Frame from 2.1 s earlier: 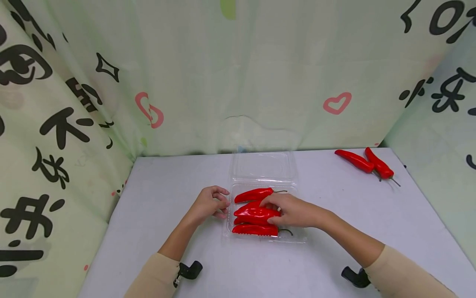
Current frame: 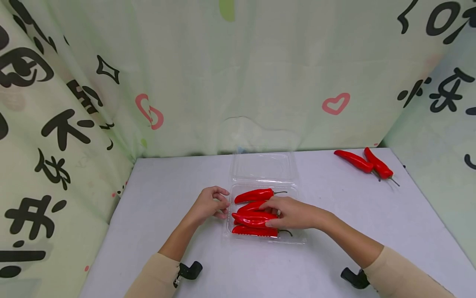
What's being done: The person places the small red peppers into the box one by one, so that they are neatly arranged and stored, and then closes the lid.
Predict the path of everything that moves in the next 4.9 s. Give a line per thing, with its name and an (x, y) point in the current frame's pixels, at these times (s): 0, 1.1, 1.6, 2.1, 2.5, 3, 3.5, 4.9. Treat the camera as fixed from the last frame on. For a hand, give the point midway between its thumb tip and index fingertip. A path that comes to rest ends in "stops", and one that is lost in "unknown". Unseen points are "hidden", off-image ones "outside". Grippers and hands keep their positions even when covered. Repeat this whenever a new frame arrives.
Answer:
right hand: (270, 217) (302, 181) (328, 169) (348, 160) (355, 158) (356, 163) (357, 168) (361, 170)

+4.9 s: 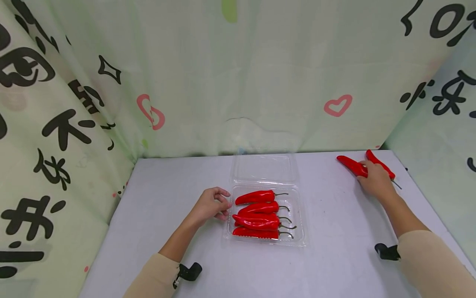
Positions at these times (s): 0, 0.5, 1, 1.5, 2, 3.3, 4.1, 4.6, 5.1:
red pepper: (354, 166) (347, 167) (334, 169) (324, 167) (311, 169) (275, 190) (265, 203) stops
right hand: (363, 172) (356, 173) (345, 174) (334, 172) (322, 174) (288, 190) (278, 200) (276, 205) (276, 207)

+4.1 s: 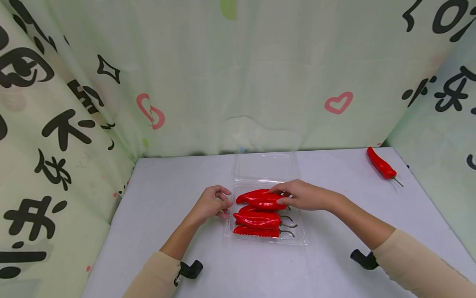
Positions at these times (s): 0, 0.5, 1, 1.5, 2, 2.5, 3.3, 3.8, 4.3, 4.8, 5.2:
right hand: (279, 199) (277, 203) (277, 206) (276, 209) (274, 210) (275, 205) (309, 178) (339, 165) (374, 156) (382, 160) (385, 166)

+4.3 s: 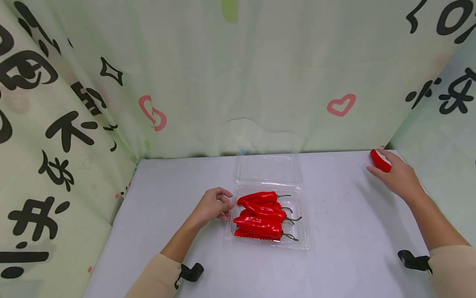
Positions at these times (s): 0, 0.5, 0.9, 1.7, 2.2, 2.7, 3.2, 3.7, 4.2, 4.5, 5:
red pepper: (383, 164) (383, 164) (381, 164) (380, 165) (372, 163) (353, 163) (331, 165) (307, 174) (287, 183) (278, 190) (268, 197)
right hand: (377, 159) (385, 162) (388, 169) (389, 170) (379, 167) (360, 168) (338, 169) (317, 178) (298, 186) (288, 192) (279, 199)

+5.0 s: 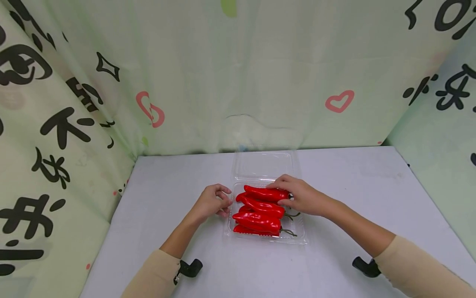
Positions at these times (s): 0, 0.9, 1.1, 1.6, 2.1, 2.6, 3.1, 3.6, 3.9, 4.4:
right hand: (277, 195) (272, 197) (272, 198) (272, 197) (273, 197) (286, 179) (298, 160) (303, 152) stops

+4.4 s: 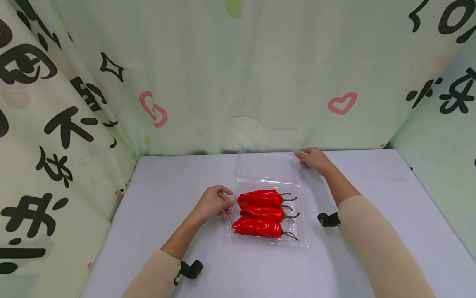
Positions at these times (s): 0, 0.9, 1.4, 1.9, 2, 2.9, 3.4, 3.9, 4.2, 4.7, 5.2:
clear plastic hinged box: (268, 203) (268, 203) (270, 194) (272, 189) (272, 187) (270, 184) (270, 187) (271, 189) stops
left hand: (240, 198) (240, 197) (242, 196) (244, 191) (245, 190) (243, 182) (244, 181) (242, 181) (243, 181) (241, 180) (240, 186)
right hand: (303, 154) (303, 154) (306, 143) (311, 137) (312, 137) (315, 151) (318, 169) (319, 183) (319, 189) (317, 196) (318, 202)

